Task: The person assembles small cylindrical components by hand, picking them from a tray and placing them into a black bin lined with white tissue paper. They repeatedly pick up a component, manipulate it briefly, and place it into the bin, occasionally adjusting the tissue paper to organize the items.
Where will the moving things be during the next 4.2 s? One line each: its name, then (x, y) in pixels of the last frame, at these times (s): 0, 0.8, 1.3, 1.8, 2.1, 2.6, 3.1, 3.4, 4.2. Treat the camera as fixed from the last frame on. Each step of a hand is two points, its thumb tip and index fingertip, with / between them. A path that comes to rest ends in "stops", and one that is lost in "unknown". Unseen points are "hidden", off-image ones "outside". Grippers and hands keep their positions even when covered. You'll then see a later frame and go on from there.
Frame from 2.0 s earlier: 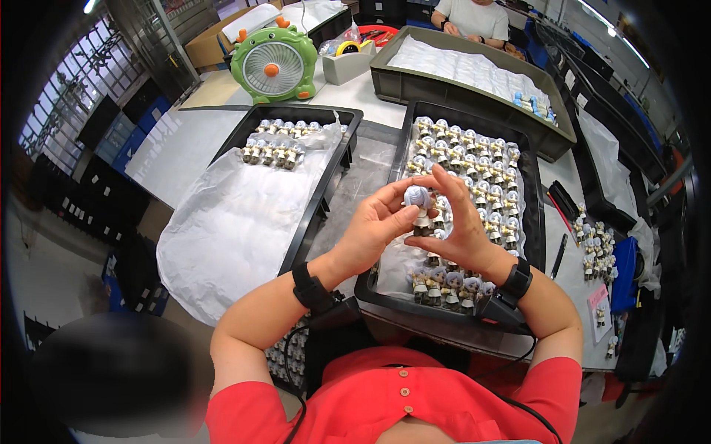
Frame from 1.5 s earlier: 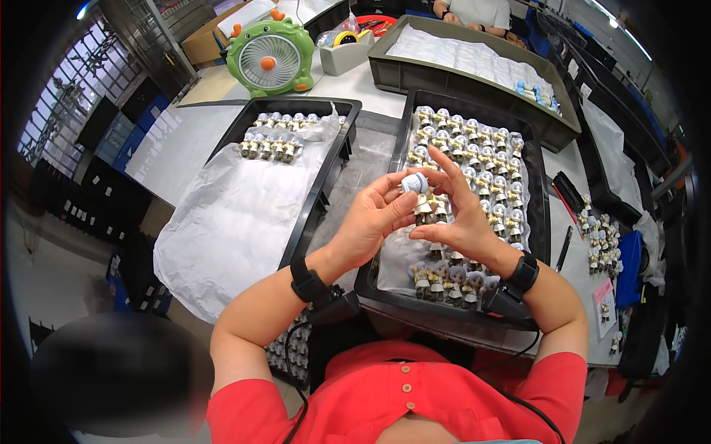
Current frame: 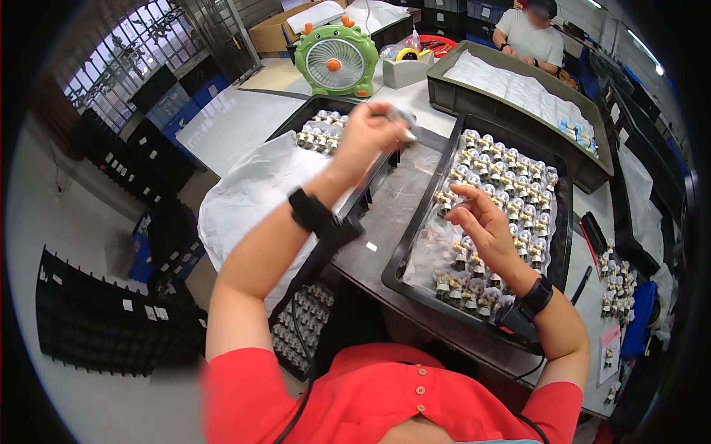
small white-and-gold figurine: (403, 124) (353, 150) stops
small white-and-gold figurine: (462, 252) (462, 252) (459, 232) (453, 208) (454, 206) (447, 206) (449, 208) (445, 211) (445, 213)
left hand: (403, 121)/(393, 108) (353, 149)/(353, 145) (385, 154)/(391, 142) (424, 193)/(430, 177) (430, 206)/(444, 195) (434, 207)/(441, 187) (452, 222)/(454, 185) (449, 211)/(456, 186) (439, 201)/(454, 193)
right hand: (457, 212)/(452, 190) (463, 201)/(462, 183) (435, 262)/(441, 238) (434, 218)/(448, 166) (432, 230)/(453, 166) (427, 235)/(451, 171) (441, 235)/(461, 174) stops

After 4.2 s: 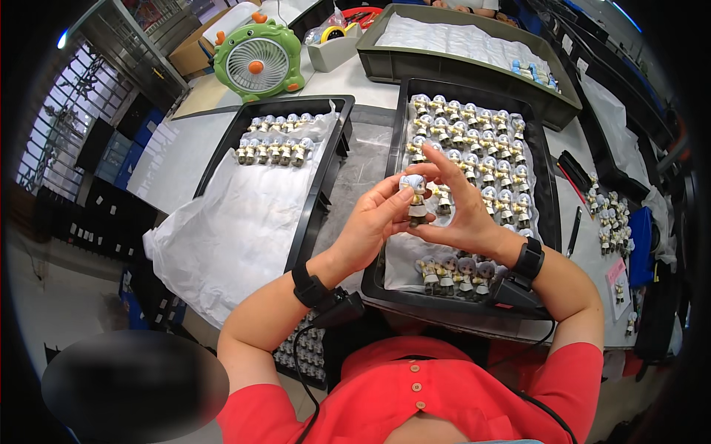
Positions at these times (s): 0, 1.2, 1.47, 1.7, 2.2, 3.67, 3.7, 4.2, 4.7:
small white-and-gold figurine: (416, 199) (411, 194) (411, 195) (412, 200) (403, 209) (407, 207) (406, 205) (355, 146) (312, 136)
left hand: (406, 188)/(421, 173) (406, 186)/(417, 171) (404, 186)/(416, 170) (413, 193)/(415, 170) (410, 210)/(417, 166) (403, 191)/(425, 167) (402, 190)/(425, 166) (348, 140)/(352, 122) (318, 145)/(307, 135)
right hand: (419, 225)/(424, 148) (416, 224)/(424, 144) (416, 223)/(423, 147) (418, 219)/(417, 159) (412, 235)/(417, 160) (411, 242)/(421, 157) (411, 241)/(421, 157) (424, 207)/(432, 141) (434, 184)/(438, 132)

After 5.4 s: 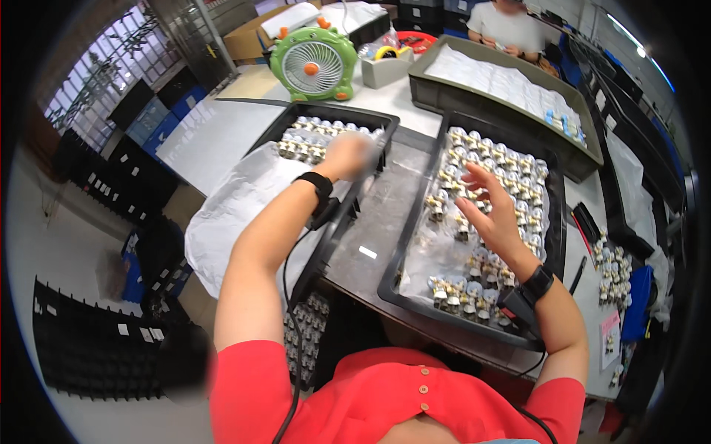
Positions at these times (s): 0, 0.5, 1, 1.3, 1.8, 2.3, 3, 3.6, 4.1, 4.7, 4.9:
white tissue paper sheet: (239, 209) (239, 209) (239, 209) (239, 209) (259, 239) (278, 129) (345, 112) (336, 130) (281, 221) stops
left hand: (363, 158)/(363, 147) (338, 148)/(337, 137) (439, 229)/(449, 210) (287, 218)/(285, 189) (213, 266)/(219, 265) (268, 79)/(271, 79) (393, 80)/(394, 83) (419, 126)/(403, 118) (449, 144)/(451, 140) (467, 274)/(478, 254) (446, 231)/(446, 199)
right hand: (460, 203)/(469, 166) (464, 229)/(464, 195) (463, 242)/(462, 189) (464, 243)/(463, 193) (465, 239)/(463, 196) (464, 237)/(464, 196) (463, 250)/(462, 208) (459, 250)/(458, 211) (460, 245)/(460, 208) (461, 240)/(460, 195) (458, 233)/(456, 178)

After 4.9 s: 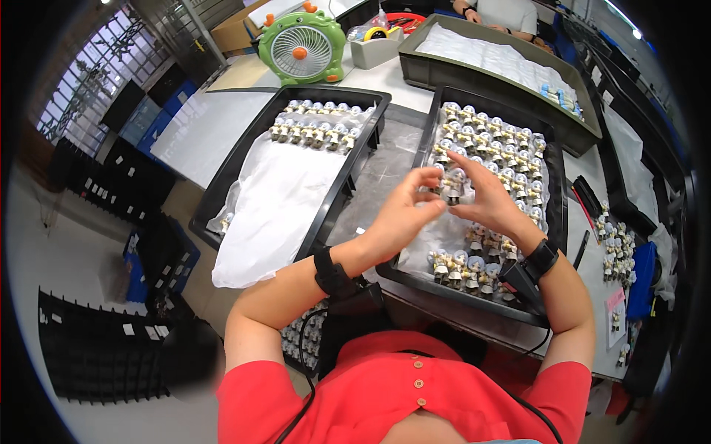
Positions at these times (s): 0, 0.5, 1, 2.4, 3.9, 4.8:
small white-and-gold figurine: (454, 185) (439, 183) (438, 183) (436, 181) (433, 192) (443, 213)
left hand: (443, 205)/(442, 172) (440, 193)/(433, 155) (439, 194)/(433, 156) (449, 196)/(433, 155) (430, 172)/(452, 170) (453, 227)/(462, 192)
right hand: (456, 207)/(451, 152) (442, 216)/(442, 146) (439, 216)/(444, 148) (436, 217)/(438, 162) (432, 220)/(437, 164) (475, 229)/(475, 214)

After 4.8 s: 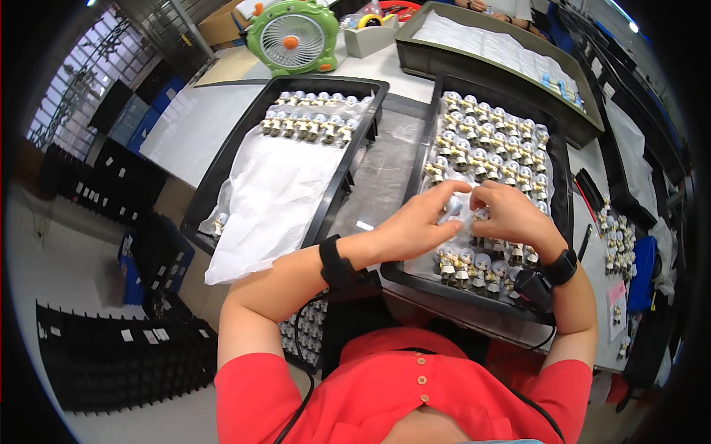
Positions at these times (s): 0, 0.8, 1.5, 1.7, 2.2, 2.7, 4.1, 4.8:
small white-and-gold figurine: (451, 211) (435, 188) (429, 184) (426, 184) (424, 183) (424, 184) (429, 196) (433, 196)
small white-and-gold figurine: (481, 211) (459, 186) (449, 181) (446, 180) (445, 180) (444, 180) (456, 180) (460, 182)
left hand: (460, 225)/(469, 187) (456, 195)/(453, 168) (455, 196)/(446, 163) (455, 198)/(444, 163) (454, 194)/(444, 161) (453, 191)/(444, 162) (440, 176)/(446, 168) (442, 175)/(453, 170)
right hand: (481, 225)/(481, 209) (459, 200)/(465, 161) (448, 212)/(454, 149) (445, 213)/(453, 149) (445, 212)/(452, 148) (443, 212)/(455, 145) (445, 215)/(475, 137) (445, 219)/(473, 140)

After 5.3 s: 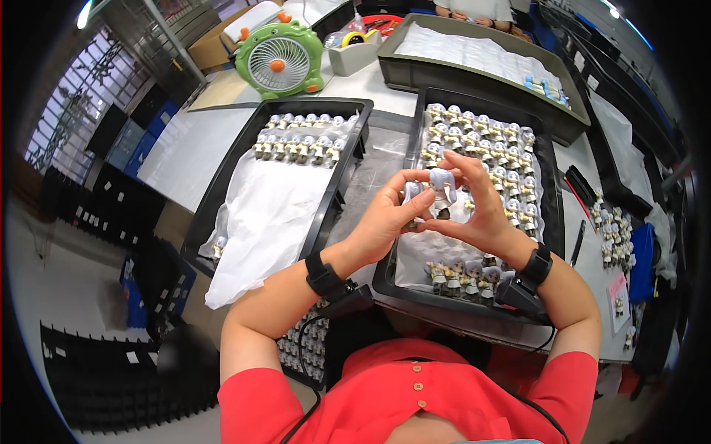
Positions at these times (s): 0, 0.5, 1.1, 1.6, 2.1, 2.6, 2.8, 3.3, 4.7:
small white-and-gold figurine: (413, 204) (417, 205) (415, 210) (415, 211) (415, 217) (415, 208) (417, 203) (419, 193) (407, 191)
left hand: (430, 192)/(429, 178) (441, 209)/(439, 183) (419, 178)/(439, 175) (413, 173)/(435, 171) (423, 178)/(440, 180) (410, 169)/(431, 179) (408, 171)/(431, 173) (419, 181)/(426, 171) (432, 206)/(423, 178)
right hand: (430, 226)/(445, 154) (429, 235)/(435, 167) (433, 228)/(448, 144) (433, 228)/(443, 150) (430, 232)/(428, 172) (440, 219)/(447, 173) (445, 222)/(462, 180) (441, 223)/(455, 168) (445, 206)/(437, 167)

